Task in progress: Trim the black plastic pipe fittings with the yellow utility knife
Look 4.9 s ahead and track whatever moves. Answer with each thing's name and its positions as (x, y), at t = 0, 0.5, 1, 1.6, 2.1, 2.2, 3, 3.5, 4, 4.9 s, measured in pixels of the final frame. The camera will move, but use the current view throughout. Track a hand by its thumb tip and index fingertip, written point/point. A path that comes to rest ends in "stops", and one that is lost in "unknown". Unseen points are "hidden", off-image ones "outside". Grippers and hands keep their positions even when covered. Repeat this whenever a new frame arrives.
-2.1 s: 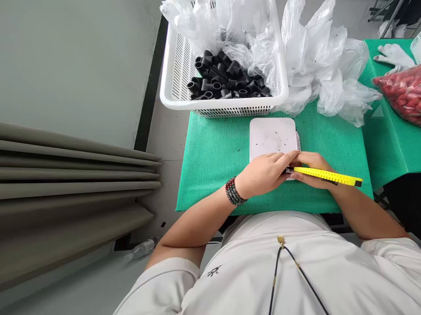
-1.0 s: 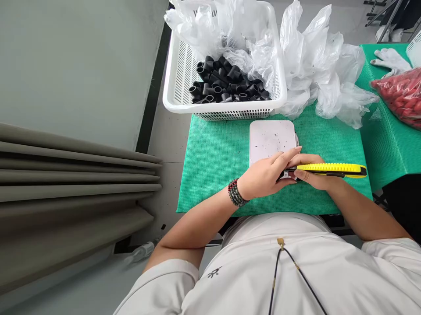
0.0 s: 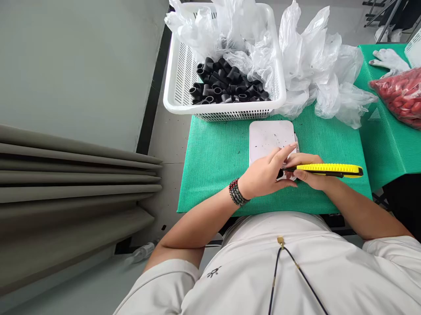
yellow utility knife: (325, 170) (322, 177) (321, 178) (334, 166) (336, 163) (336, 163) (341, 157) (334, 155) (333, 157) (334, 159)
black plastic pipe fitting: (281, 173) (281, 175) (280, 174) (285, 161) (281, 159) (282, 159) (288, 161) (286, 160) (285, 161) (287, 165)
left hand: (298, 185)/(296, 144) (300, 189)/(296, 147) (298, 184)/(293, 147) (294, 172)/(295, 146) (288, 167)/(290, 139) (290, 167)/(290, 141) (293, 175)/(294, 151) (289, 171)/(290, 153) (286, 166)/(290, 150) (292, 172)/(294, 155)
right hand: (293, 173)/(284, 170) (286, 178)/(287, 169) (284, 178)/(274, 168) (297, 161)/(285, 155) (301, 158)/(289, 155) (302, 157)/(290, 154) (308, 153)/(296, 151) (303, 154)/(291, 152) (300, 157)/(287, 155) (298, 157)/(292, 157)

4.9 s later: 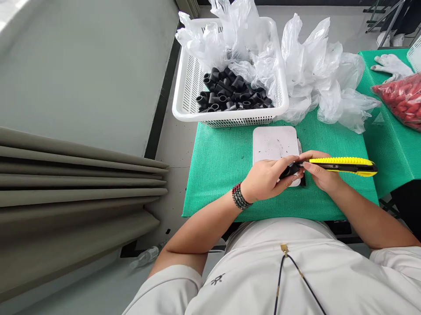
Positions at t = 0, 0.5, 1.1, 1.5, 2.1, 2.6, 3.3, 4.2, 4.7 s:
right hand: (302, 163)/(295, 162) (305, 159)/(301, 160) (305, 161)/(305, 173) (306, 159)/(305, 170) (303, 160)/(303, 171) stops

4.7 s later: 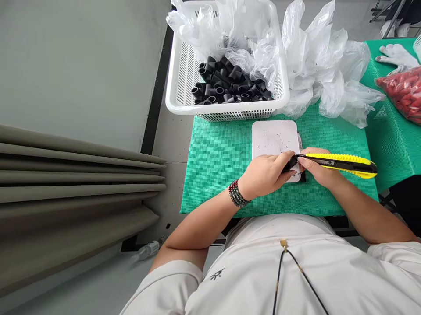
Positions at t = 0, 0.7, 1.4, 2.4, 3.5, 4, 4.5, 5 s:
left hand: (295, 171)/(292, 155) (295, 171)/(291, 157) (295, 172)/(291, 157) (294, 174)/(291, 159) (294, 175)/(291, 158) (295, 176)/(289, 162) stops

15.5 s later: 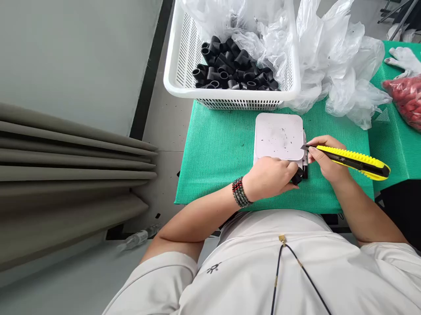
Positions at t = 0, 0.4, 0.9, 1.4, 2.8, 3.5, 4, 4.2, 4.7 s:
yellow utility knife: (347, 159) (348, 158) (349, 158) (346, 158) (346, 164) (353, 158) stops
black plastic pipe fitting: (296, 175) (291, 164) (291, 160) (290, 157) (287, 160) (297, 152) (297, 153) (297, 154) (296, 158)
left hand: (295, 185)/(288, 173) (290, 168)/(293, 160) (295, 166)/(296, 156) (298, 163)/(303, 151) (304, 168)/(301, 146) (295, 160)/(296, 142) (298, 162)/(294, 146) (297, 162)/(296, 145) (301, 166)/(296, 155)
right hand: (307, 147)/(307, 146) (309, 149)/(308, 148) (311, 157)/(306, 155) (309, 157)/(304, 156) (306, 162)/(299, 156) (317, 150)/(305, 146) (318, 152)/(306, 148) (318, 152)/(306, 149) (314, 153)/(304, 151)

